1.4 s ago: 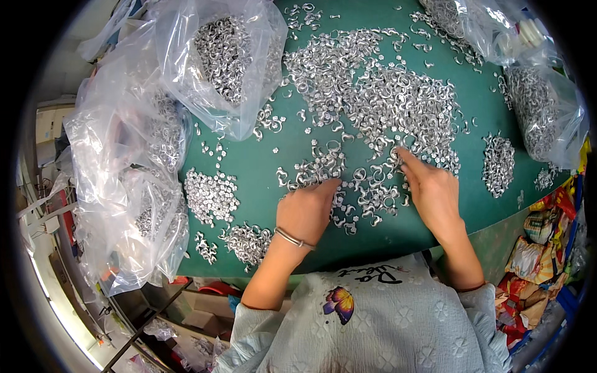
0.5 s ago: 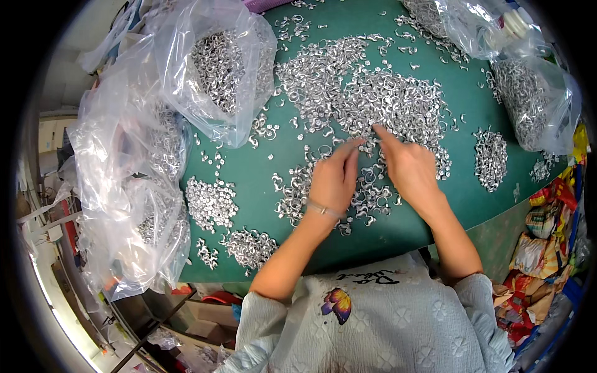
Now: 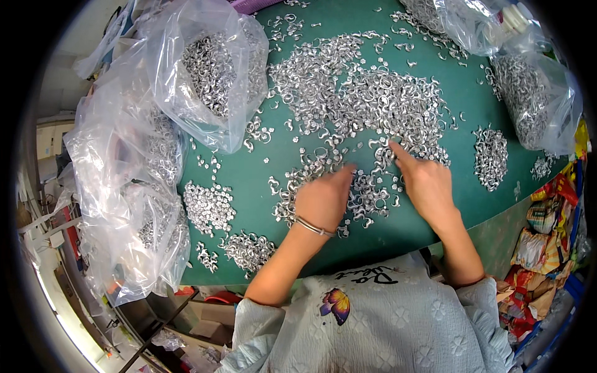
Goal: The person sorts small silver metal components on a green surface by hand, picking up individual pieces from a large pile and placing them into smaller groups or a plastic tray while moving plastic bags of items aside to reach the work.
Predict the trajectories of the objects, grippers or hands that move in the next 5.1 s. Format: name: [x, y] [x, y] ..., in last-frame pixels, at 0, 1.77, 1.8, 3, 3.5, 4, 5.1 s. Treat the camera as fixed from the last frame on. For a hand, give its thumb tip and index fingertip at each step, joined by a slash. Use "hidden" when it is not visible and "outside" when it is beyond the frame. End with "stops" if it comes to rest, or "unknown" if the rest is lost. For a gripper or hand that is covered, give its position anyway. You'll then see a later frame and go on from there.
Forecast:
handful of silver metal components: hidden hidden hidden hidden [451, 180] [443, 173] [455, 195]
left hand: [346, 178]/[351, 170] [363, 206]/[366, 195] [368, 206]/[372, 196] [392, 190]/[390, 182] [390, 198]/[395, 185] [393, 184]/[390, 174] [386, 186]/[384, 182]
right hand: [403, 164]/[395, 146] [426, 176]/[429, 162] [422, 178]/[424, 163] [435, 171]/[435, 165] [436, 159]/[431, 155] [431, 156]/[431, 153] [440, 189]/[433, 188]

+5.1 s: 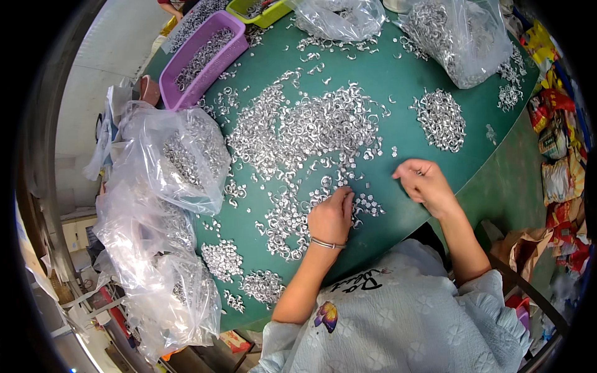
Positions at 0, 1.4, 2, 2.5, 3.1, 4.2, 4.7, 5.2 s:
handful of silver metal components: [419, 173] [393, 216] [399, 190] [386, 194] [387, 201] [402, 169] [376, 199] [377, 174]
handful of silver metal components: hidden [364, 231] [344, 219] [346, 223] [355, 210] [331, 227] [344, 230] [344, 231]
left hand: [350, 194]/[348, 192] [369, 208]/[377, 220] [336, 196]/[361, 196] [347, 207]/[363, 194] [369, 216]/[360, 185] [325, 203]/[344, 212] [337, 202]/[355, 207] [342, 209]/[358, 207]
right hand: [400, 175]/[395, 178] [376, 216]/[372, 207] [382, 165]/[375, 174] [378, 169]/[365, 187] [366, 209]/[358, 205] [382, 169]/[382, 174] [358, 206]/[360, 209] [358, 173]/[363, 169]

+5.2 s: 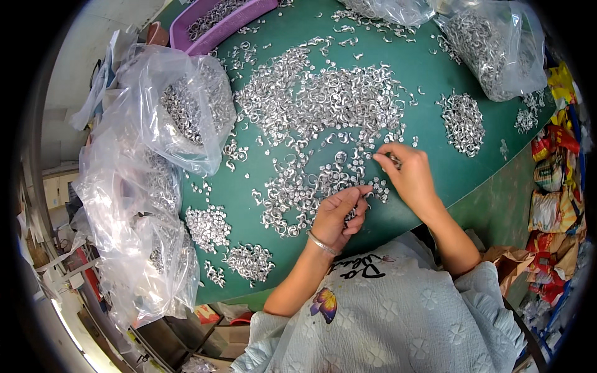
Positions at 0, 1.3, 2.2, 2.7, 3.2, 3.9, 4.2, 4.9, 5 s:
left hand: [354, 190]/[370, 192] [348, 145]/[346, 141] [365, 188]/[374, 176] [351, 191]/[360, 186] [326, 192]/[335, 185] [321, 199]/[321, 182] [322, 171]/[320, 149] [305, 206]/[312, 185] [301, 204]/[301, 191]
right hand: [376, 156]/[381, 154] [385, 141]/[375, 147] [455, 122]/[449, 136] [450, 116]/[453, 107] [346, 165]/[339, 132] [380, 157]/[369, 146] [349, 146]/[340, 130] [359, 169]/[345, 147] [377, 150]/[365, 133]

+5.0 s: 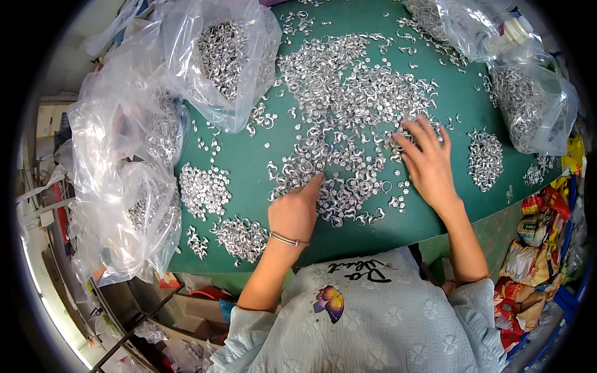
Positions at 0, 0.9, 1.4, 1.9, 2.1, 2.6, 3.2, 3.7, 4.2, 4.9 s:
left hand: [314, 190]/[318, 176] [331, 197]/[335, 184] [329, 196]/[332, 186] [329, 193]/[330, 183] [329, 175]/[327, 162] [329, 160]/[325, 143] [310, 166]/[309, 157] [315, 161]/[313, 153] [314, 165]/[312, 158] [324, 161]/[342, 165]
right hand: [405, 158]/[399, 138] [362, 172]/[365, 167] [375, 161]/[368, 156] [368, 161]/[362, 159] [345, 160]/[349, 153] [354, 149]/[352, 142] [375, 143]/[379, 135] [369, 137]/[367, 128] [342, 145]/[348, 135] [365, 152]/[351, 148]

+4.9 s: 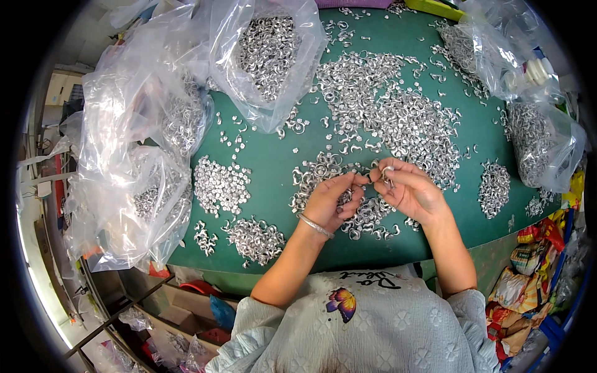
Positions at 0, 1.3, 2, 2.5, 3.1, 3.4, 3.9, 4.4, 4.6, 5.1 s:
handful of silver metal components: [344, 197] [376, 200] [352, 210] hidden hidden hidden hidden [350, 229] [357, 230] [361, 228]
left hand: [350, 174]/[366, 180] [378, 175]/[394, 175] [354, 191]/[368, 197] [338, 209]/[346, 195] [338, 213]/[340, 203] [337, 213]/[342, 204] [359, 218]/[373, 220] [348, 203]/[368, 215] [355, 204]/[374, 213] [359, 205]/[383, 207]
right hand: [392, 171]/[379, 165] [413, 175]/[397, 164] [413, 180]/[410, 168] [416, 176]/[417, 166] [394, 191]/[398, 186] [370, 198]/[370, 190] [400, 205]/[394, 201] [420, 190]/[416, 177] [399, 183]/[399, 168] [416, 204]/[398, 183]

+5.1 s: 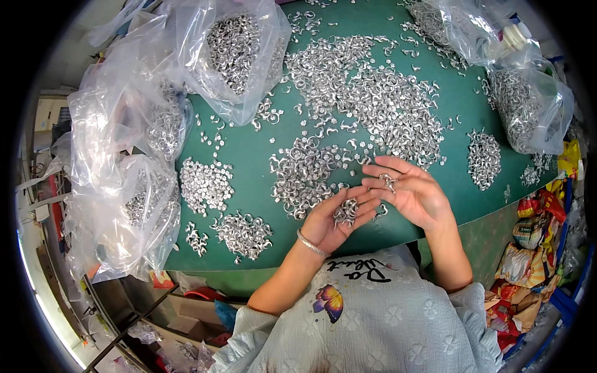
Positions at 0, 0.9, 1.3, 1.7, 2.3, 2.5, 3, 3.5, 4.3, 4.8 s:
handful of silver metal components: [346, 212] [345, 213] [337, 220] [335, 237] [353, 243] [361, 246] [375, 226] [373, 217] [368, 200] [359, 208]
small bunch of curved silver pieces: [387, 183] hidden hidden hidden [410, 200] [410, 206] hidden hidden hidden hidden
left hand: [341, 188]/[367, 188] [341, 188]/[356, 200] [339, 197]/[355, 204] [352, 230]/[361, 231] [360, 225]/[373, 224] [369, 227]/[381, 225] [381, 204]/[389, 214] [395, 180]/[397, 173] [368, 181]/[378, 188] [365, 191]/[378, 186]
right hand: [398, 180]/[376, 159] [380, 156]/[380, 150] [426, 176]/[412, 170] [377, 220]/[379, 208] [419, 192]/[404, 201] [417, 195]/[401, 199] [432, 166]/[438, 155] [433, 171]/[439, 167] [400, 195]/[402, 177] [380, 195]/[383, 176]

